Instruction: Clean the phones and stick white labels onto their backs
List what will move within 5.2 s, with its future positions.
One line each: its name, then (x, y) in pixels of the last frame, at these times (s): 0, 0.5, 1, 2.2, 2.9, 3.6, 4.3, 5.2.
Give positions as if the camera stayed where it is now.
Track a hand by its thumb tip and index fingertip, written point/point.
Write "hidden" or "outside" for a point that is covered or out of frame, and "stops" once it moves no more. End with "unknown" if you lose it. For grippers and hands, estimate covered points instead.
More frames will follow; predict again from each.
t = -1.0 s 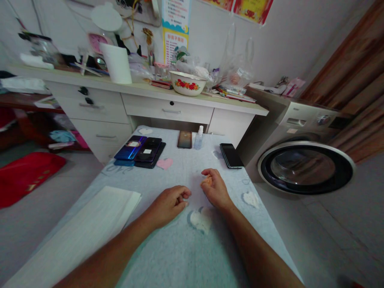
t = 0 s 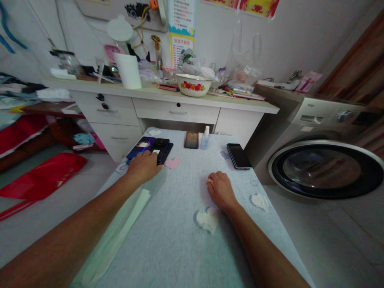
black phone with reddish-purple edge: (167, 150) (168, 149) (169, 149) (173, 154) (199, 191) (197, 194) (192, 193) (189, 192)
small orange cleaning cloth: (209, 182) (209, 180) (208, 180) (209, 179) (219, 172) (213, 178) (212, 182) (202, 190)
left hand: (162, 165)/(156, 158) (166, 158)/(152, 152) (170, 158)/(156, 153) (165, 158)/(162, 157) (181, 179)/(181, 187) (179, 187)/(183, 187) (188, 206)/(186, 188) (187, 207)/(188, 190)
right hand: (210, 182)/(208, 181) (210, 180)/(207, 181) (208, 179)/(206, 180) (209, 179)/(207, 180) (220, 172)/(218, 172) (214, 177)/(212, 178) (212, 182)/(209, 182) (203, 189)/(199, 192)

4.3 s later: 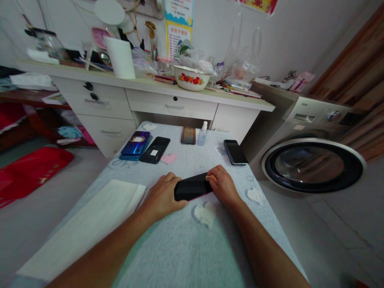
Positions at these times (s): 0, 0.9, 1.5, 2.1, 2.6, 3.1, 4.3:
small orange cleaning cloth: (210, 178) (200, 185) (214, 178) (191, 194) (201, 194) (180, 200) (218, 187)
left hand: (185, 201)/(184, 184) (185, 202)/(185, 185) (180, 206)/(183, 183) (181, 206)/(182, 185) (176, 206)/(182, 186) (174, 207)/(182, 185) (180, 207)/(183, 185)
right hand: (210, 177)/(207, 178) (201, 184)/(197, 188) (214, 177)/(211, 179) (190, 197)/(188, 200) (199, 196)/(198, 199) (179, 205)/(176, 208) (219, 188)/(216, 192)

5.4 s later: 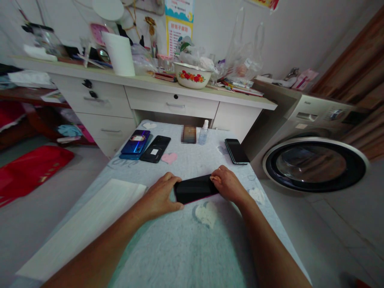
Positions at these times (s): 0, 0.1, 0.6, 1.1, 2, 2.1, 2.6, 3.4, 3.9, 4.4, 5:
small orange cleaning cloth: (214, 178) (214, 180) (208, 175) (197, 180) (197, 179) (193, 180) (197, 180) (202, 175) (200, 177) (207, 176) (194, 181)
right hand: (214, 178)/(212, 180) (215, 180)/(212, 182) (211, 174)/(206, 177) (196, 181)/(194, 183) (196, 180)/(194, 183) (193, 184)/(190, 184) (197, 181)/(194, 182) (203, 175)/(200, 172) (201, 177)/(199, 179) (207, 176)/(206, 178) (197, 184)/(192, 183)

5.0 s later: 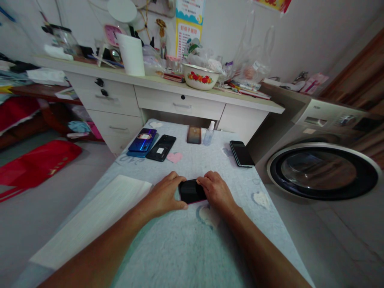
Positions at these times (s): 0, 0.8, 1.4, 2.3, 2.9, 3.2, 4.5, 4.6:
black phone with reddish-purple edge: (195, 191) (199, 189) (191, 192) (211, 184) (212, 185) hidden (191, 192) (192, 191)
small orange cleaning cloth: (199, 182) (211, 176) (193, 180) (184, 187) (181, 184) (182, 189) (191, 180) (194, 179)
left hand: (186, 207)/(188, 183) (186, 206)/(188, 183) (185, 206)/(186, 173) (184, 207)/(181, 166) (184, 207)/(180, 167) unknown
right hand: (202, 184)/(196, 183) (212, 176)/(209, 178) (193, 181)/(191, 184) (185, 189)/(180, 191) (183, 185)/(179, 188) (183, 191)/(179, 194) (193, 180)/(189, 183) (195, 179)/(192, 182)

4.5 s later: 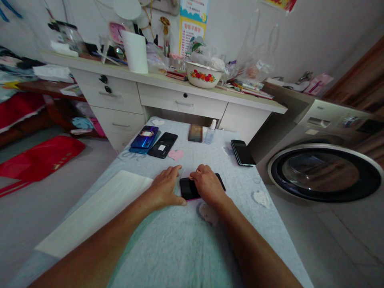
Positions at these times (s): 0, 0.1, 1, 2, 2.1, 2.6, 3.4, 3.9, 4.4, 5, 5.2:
black phone with reddish-purple edge: (191, 189) (193, 188) (189, 190) (215, 183) (214, 182) (190, 190) (201, 187) (201, 186) (199, 187) (214, 182) (213, 182)
small orange cleaning cloth: (191, 177) (195, 176) (189, 178) (184, 178) (181, 178) (188, 177) (215, 174) (219, 174) (208, 177) (187, 183) (182, 186)
left hand: (184, 202)/(183, 168) (184, 202)/(183, 170) (185, 202)/(184, 175) (185, 203)/(184, 174) (185, 203)/(183, 172) (185, 203)/(182, 171) (184, 203)/(184, 180) stops
right hand: (193, 177)/(190, 180) (196, 176)/(193, 179) (190, 179)/(187, 181) (186, 179)/(183, 181) (183, 179)/(180, 181) (189, 177)/(187, 181) (216, 173)/(214, 176) (219, 173)/(217, 177) (208, 177)/(206, 180) (188, 184)/(184, 186) (184, 188)/(181, 190)

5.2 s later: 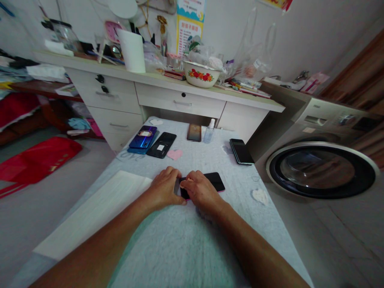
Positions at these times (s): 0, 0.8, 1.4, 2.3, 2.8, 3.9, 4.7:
black phone with reddish-purple edge: (212, 181) (212, 181) (213, 181) (209, 181) (199, 181) (197, 186) (200, 185)
small orange cleaning cloth: (182, 186) (182, 186) (184, 184) (184, 191) (191, 192) (203, 179) (218, 175)
right hand: (184, 188)/(180, 189) (184, 187)/(181, 190) (186, 185)/(181, 187) (186, 193)/(182, 197) (193, 193)/(188, 197) (204, 178)/(201, 180) (219, 174)/(219, 181)

